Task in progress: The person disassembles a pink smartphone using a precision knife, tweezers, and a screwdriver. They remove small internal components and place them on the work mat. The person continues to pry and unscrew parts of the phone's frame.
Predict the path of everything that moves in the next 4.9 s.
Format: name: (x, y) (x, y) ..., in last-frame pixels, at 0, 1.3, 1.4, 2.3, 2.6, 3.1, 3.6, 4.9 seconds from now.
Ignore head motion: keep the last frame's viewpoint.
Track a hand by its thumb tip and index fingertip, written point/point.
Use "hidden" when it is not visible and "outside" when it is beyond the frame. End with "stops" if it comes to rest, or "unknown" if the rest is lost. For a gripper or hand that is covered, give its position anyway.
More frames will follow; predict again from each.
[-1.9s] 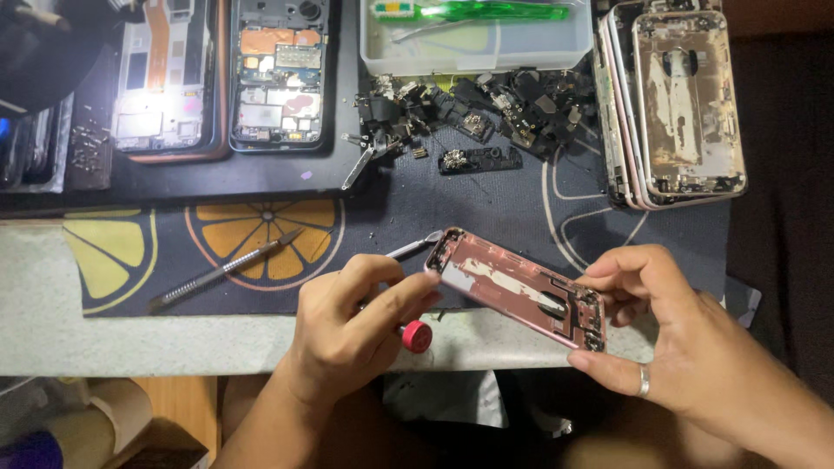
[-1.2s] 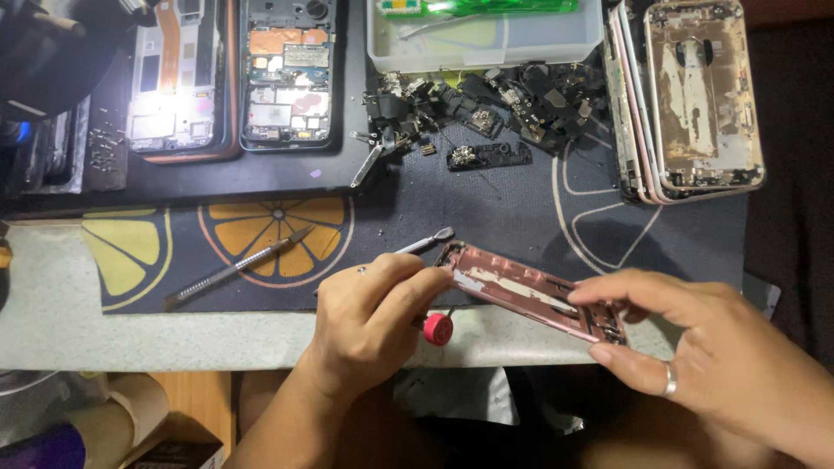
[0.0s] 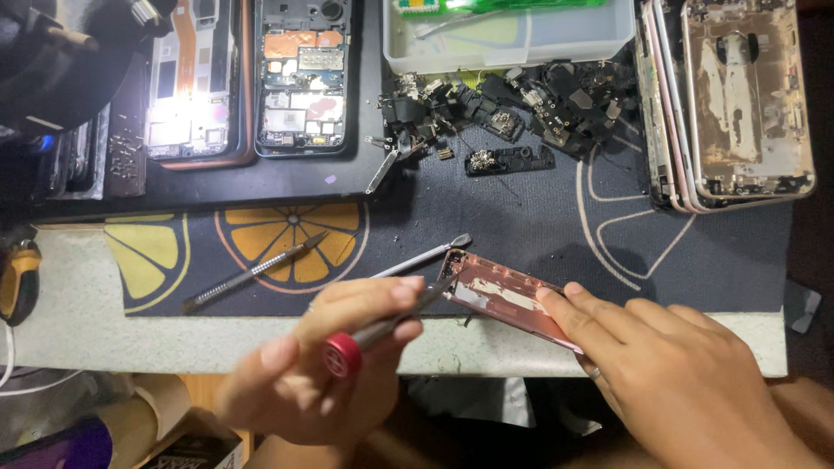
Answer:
pink smartphone frame: (524, 302) (524, 305) (524, 304) (516, 300) (511, 302) (513, 303) (511, 302) (506, 309)
red-capped precision screwdriver: (395, 319) (447, 324) (447, 325) (465, 295) (472, 303) (469, 305) (464, 303) (440, 304)
left hand: (421, 318)/(378, 289) (467, 317)/(460, 321) (466, 323)/(466, 326) (468, 311)/(461, 311) (480, 309)/(480, 314) (471, 311)/(465, 317) (468, 304)/(463, 318) (424, 320)/(349, 316)
right hand: (592, 361)/(555, 289) (590, 360)/(553, 292) (590, 361)/(554, 292) (574, 350)/(550, 291) (571, 345)/(545, 288) (566, 348)/(545, 290) (532, 373)/(545, 297) (521, 310)/(520, 263)

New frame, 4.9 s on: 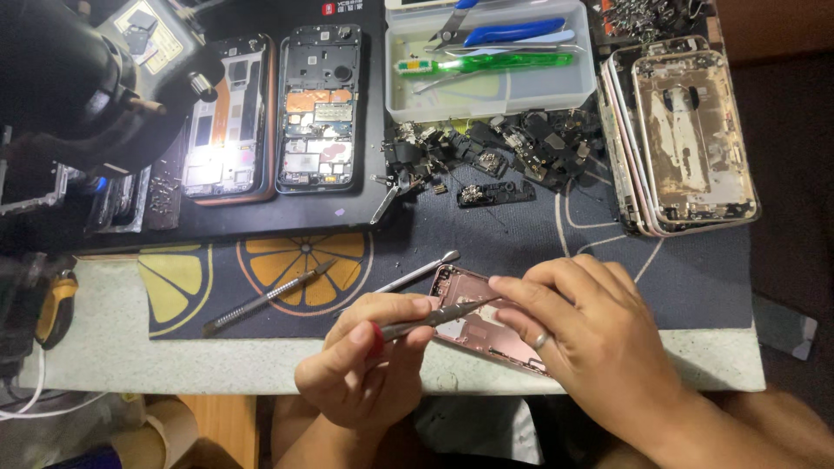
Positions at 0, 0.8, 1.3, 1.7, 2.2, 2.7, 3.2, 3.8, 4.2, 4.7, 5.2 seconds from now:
red-capped precision screwdriver: (433, 317) (398, 300) (402, 299) (399, 300) (402, 298) (395, 296) (429, 331) (457, 330) stops
left hand: (419, 333)/(354, 324) (399, 310)/(334, 305) (406, 307)/(340, 301) (404, 307)/(336, 298) (407, 305)/(340, 299) (393, 307)/(333, 300) (437, 334)/(399, 350) (467, 334)/(455, 347) (463, 336)/(457, 349) (466, 335)/(457, 348) (469, 345)/(462, 350)
right hand: (508, 326)/(505, 283) (479, 185)/(479, 175) (479, 204)/(491, 192) (490, 204)/(508, 199) (531, 145)/(530, 127) (520, 400)/(488, 304) (553, 374)/(514, 310) (557, 366)/(519, 309) stops

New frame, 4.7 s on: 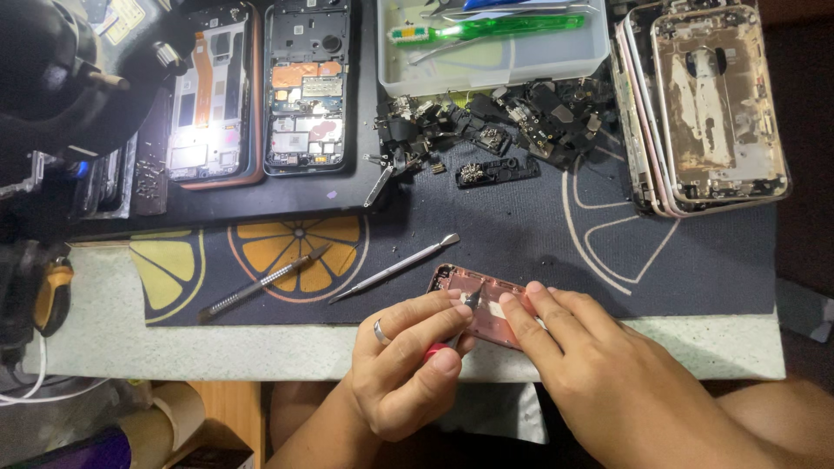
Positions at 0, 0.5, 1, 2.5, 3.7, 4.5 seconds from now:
red-capped precision screwdriver: (456, 322) (458, 322) (460, 324) (462, 326) (463, 327) (477, 342)
left hand: (464, 326)/(452, 343) (466, 337)/(458, 344) (466, 336)/(455, 347) (468, 348)/(460, 351) (471, 344)/(460, 352) (489, 356)/(486, 357)
right hand: (559, 356)/(519, 293) (558, 354)/(521, 294) (556, 354)/(521, 294) (558, 354)/(524, 296) (556, 356)/(524, 297) (549, 351)/(486, 274)

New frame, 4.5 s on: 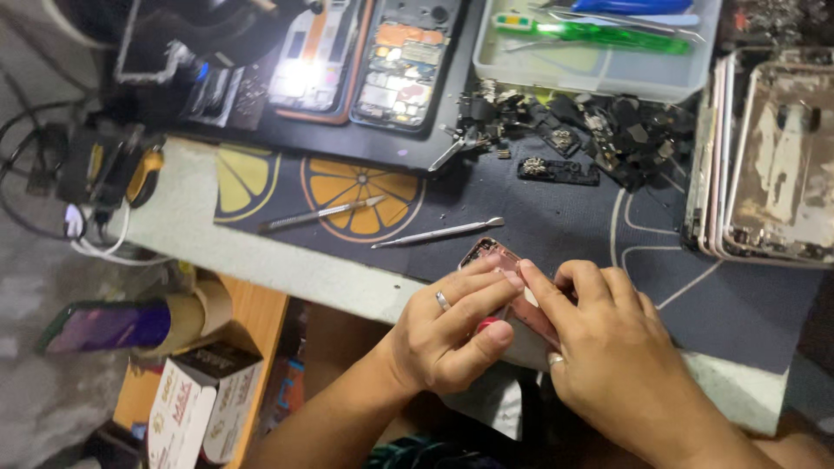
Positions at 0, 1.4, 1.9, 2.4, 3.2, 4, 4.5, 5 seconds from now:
left hand: (505, 329)/(505, 325) (503, 308)/(493, 315) (497, 304)/(481, 317) (499, 306)/(488, 323) stops
right hand: (557, 345)/(521, 261) (551, 336)/(540, 275) stops

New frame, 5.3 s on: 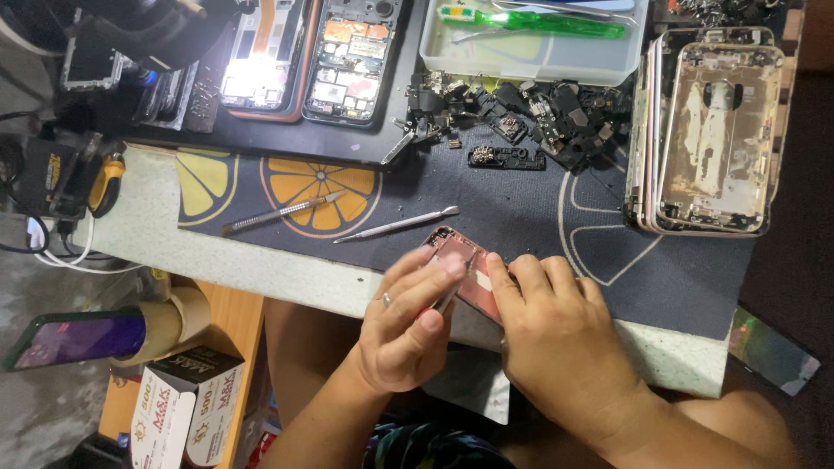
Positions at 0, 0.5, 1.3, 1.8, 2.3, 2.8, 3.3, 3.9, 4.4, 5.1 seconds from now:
pink smartphone frame: (480, 278) (479, 279) (480, 276) (479, 277) (469, 284) (472, 288) (472, 288) (472, 288) (474, 275) (458, 279)
red-capped precision screwdriver: (450, 292) (450, 292) (452, 280) (434, 274) (394, 244) (392, 240) (384, 223) (387, 233) hidden hidden
left hand: (450, 303)/(439, 311) (461, 290)/(437, 308) (453, 287)/(434, 296) (447, 279)/(402, 287) (379, 253)/(326, 243) (374, 247)/(328, 231) (370, 232)/(331, 217) (371, 239)/(333, 221) (356, 357)/(288, 327) (343, 355)/(290, 329)
right hand: (503, 312)/(496, 262) (507, 318)/(492, 258) (506, 318)/(493, 260) (507, 322)/(494, 260) (451, 342)/(489, 251) (474, 255)/(477, 243) (496, 168)/(490, 155) (467, 294)/(505, 237) (478, 318)/(495, 235) (471, 253)/(459, 234)

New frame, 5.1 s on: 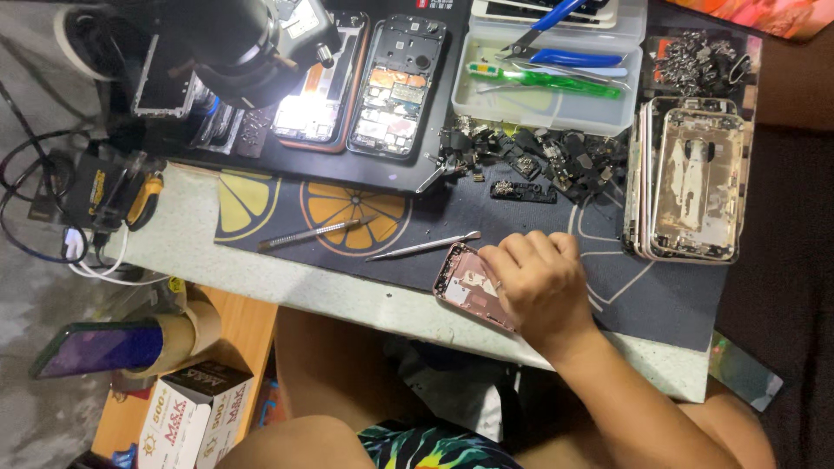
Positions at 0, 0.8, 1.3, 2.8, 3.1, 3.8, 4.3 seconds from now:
pink smartphone frame: (490, 292) (482, 287) (487, 288) (514, 299) (514, 299) (501, 291) (506, 278)
red-capped precision screwdriver: hidden hidden hidden (505, 273) (444, 230) (388, 181) (410, 251)
left hand: (445, 339)/(427, 313) (435, 342)/(433, 329) (422, 326)/(418, 312) (502, 267)/(512, 254) (452, 216)/(459, 211) (407, 170)/(401, 152) (406, 263)/(396, 245)
right hand: (495, 270)/(486, 254) (492, 271)/(489, 260) (487, 267)/(490, 260) (526, 266)/(550, 222) (528, 265)/(539, 236) (506, 351)/(505, 274) (537, 330)/(525, 287)

